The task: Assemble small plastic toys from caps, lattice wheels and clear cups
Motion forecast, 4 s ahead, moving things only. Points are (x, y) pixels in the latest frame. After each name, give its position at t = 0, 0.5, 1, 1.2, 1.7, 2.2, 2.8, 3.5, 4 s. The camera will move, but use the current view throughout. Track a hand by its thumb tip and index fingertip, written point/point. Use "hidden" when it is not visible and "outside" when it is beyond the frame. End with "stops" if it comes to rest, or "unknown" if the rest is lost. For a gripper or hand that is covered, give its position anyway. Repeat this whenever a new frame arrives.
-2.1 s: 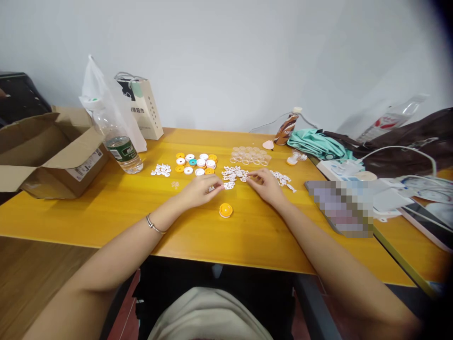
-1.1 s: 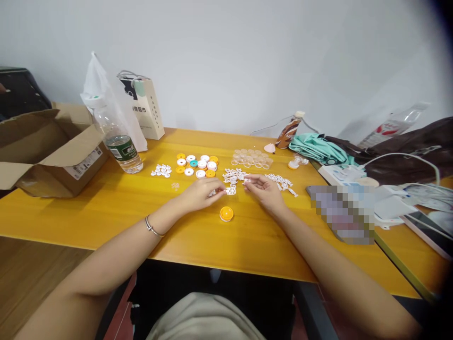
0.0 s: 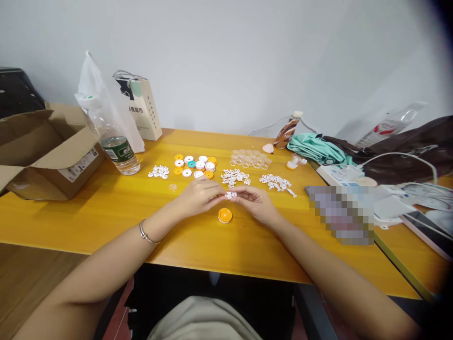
orange plastic cap: (225, 215) (225, 215) (225, 215) (225, 215) (226, 210) (226, 210) (226, 210) (228, 203) (231, 197)
white round plastic base: (225, 221) (225, 221) (225, 221) (225, 221) hidden hidden hidden (229, 207) (231, 202)
left hand: (226, 198)/(225, 196) (225, 198)/(225, 198) (230, 203)/(236, 190) (227, 195)/(233, 187) (228, 201)/(234, 197) (228, 206)/(233, 204) (229, 207)/(233, 211) (227, 196)/(231, 194) (227, 195)/(231, 181)
right hand: (232, 199)/(229, 192) (230, 201)/(230, 193) (229, 199)/(232, 190) (226, 214)/(230, 193) (222, 217)/(223, 203) (221, 217)/(228, 208) (220, 218)/(227, 208) (227, 209)/(225, 201) (229, 203)/(226, 195)

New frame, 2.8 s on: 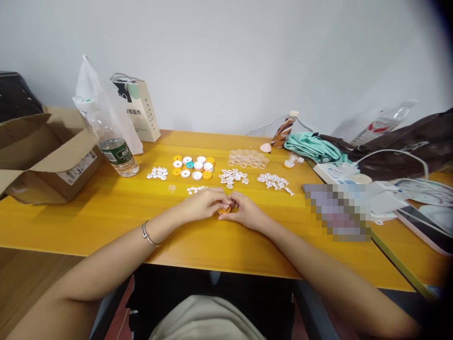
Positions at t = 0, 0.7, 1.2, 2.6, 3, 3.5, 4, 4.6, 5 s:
orange plastic cap: (224, 210) (226, 202) (229, 196) (228, 191) (226, 193) (226, 196) (225, 201) stops
white toy figure half: (224, 199) (224, 195) (224, 187) (220, 189) (219, 191) (222, 194) (222, 198) (222, 198) (220, 202)
left hand: (227, 206)/(231, 210) (225, 196)/(229, 193) (225, 194)/(229, 181) (225, 196)/(228, 178) (225, 198)/(228, 188) (225, 202)/(230, 189) (222, 200)/(225, 199) (223, 202)/(226, 199) (224, 205)/(222, 205)
right hand: (219, 217)/(226, 208) (225, 209)/(223, 201) (227, 202)/(224, 195) (231, 192)/(229, 191) (230, 193)/(228, 193) (229, 192)/(225, 192) (227, 195)/(221, 197) (227, 195)/(221, 198) (225, 197)/(219, 201)

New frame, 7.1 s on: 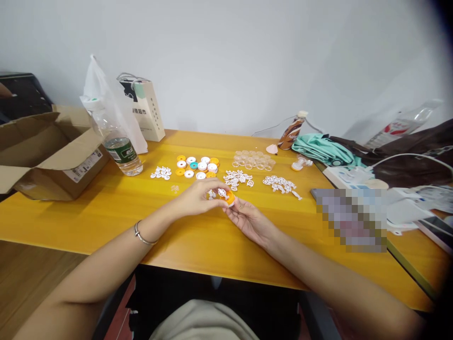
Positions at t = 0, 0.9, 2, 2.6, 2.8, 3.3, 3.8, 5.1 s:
orange plastic cap: (230, 198) (228, 200) (228, 201) (235, 195) (230, 200) (228, 196) (225, 188) hidden
white toy figure half: (222, 193) (225, 196) (217, 185) (225, 213) stops
left hand: (227, 204)/(230, 193) (228, 203)/(233, 194) (222, 190)/(220, 190) (230, 212)/(226, 201) (230, 206)/(233, 194) (228, 202)/(233, 187) (222, 195)/(229, 181) (224, 207)/(227, 205)
right hand: (233, 200)/(229, 196) (231, 197)/(225, 197) (229, 202)/(228, 197) (237, 196)/(232, 193) (233, 204)/(227, 198) (230, 209)/(226, 196) (230, 210)/(230, 192) (226, 210)/(228, 203)

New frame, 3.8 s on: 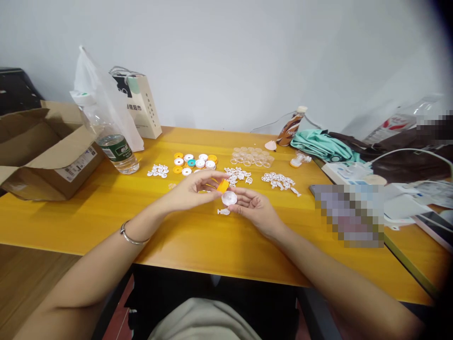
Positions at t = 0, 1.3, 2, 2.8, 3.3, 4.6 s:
orange plastic cap: (223, 186) hidden hidden hidden hidden (210, 180)
white round plastic base: (229, 198) (227, 206) (228, 209) (230, 212) (229, 215) (234, 191)
left hand: (220, 193)/(227, 178) (223, 205)/(225, 203) (222, 211)/(220, 209) (219, 209)/(217, 212) (222, 214)/(223, 213) (215, 186)/(222, 180)
right hand: (229, 208)/(229, 190) (224, 208)/(226, 201) (227, 211)/(226, 204) (231, 214)/(229, 207) (232, 216)/(229, 209) (235, 199)/(233, 184)

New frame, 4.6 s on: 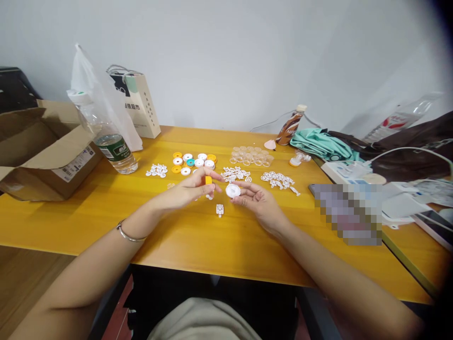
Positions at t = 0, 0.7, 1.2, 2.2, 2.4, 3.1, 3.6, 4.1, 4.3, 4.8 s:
orange plastic cap: (209, 179) (220, 179) (226, 196) (232, 191) (237, 186) (229, 196) (229, 197) (229, 199) (235, 189) (236, 188)
white toy figure half: (220, 210) (220, 210) (220, 210) (220, 210) (220, 210) (222, 192) (223, 194) (223, 196) (234, 183) (237, 180)
left hand: (214, 186)/(221, 180) (222, 187)/(226, 174) (231, 206)/(232, 189) (224, 198)/(223, 189) (221, 206)/(229, 204) (223, 194)/(225, 192) (222, 195)/(226, 193) (225, 201)/(228, 195) (225, 175)/(225, 167) (240, 157)/(237, 150)
right hand: (234, 199)/(232, 183) (234, 197)/(237, 184) (226, 205)/(233, 194) (231, 199)/(230, 183) (236, 193)/(235, 176) (228, 205)/(224, 189) (228, 205)/(224, 189) (227, 207)/(224, 191) (233, 196)/(234, 181) (236, 195)/(236, 179)

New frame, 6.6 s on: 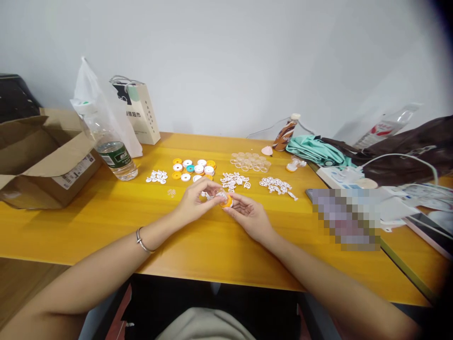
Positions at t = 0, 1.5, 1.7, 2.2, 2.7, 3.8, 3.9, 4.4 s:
orange plastic cap: (228, 202) (225, 208) (227, 207) (227, 205) (226, 206) (227, 209) (227, 208) (229, 214)
left hand: (223, 199)/(222, 191) (224, 200)/(226, 183) (224, 202)/(229, 189) (222, 197)/(229, 182) (221, 196)/(225, 179) (225, 200)/(226, 196) (226, 201)/(228, 199) (228, 207)/(233, 204)
right hand: (225, 209)/(224, 194) (226, 209)/(222, 203) (228, 207)/(225, 206) (228, 207)/(224, 202) (228, 208)/(224, 204) (228, 208)/(224, 206) (228, 209)/(224, 205) (227, 214)/(224, 220)

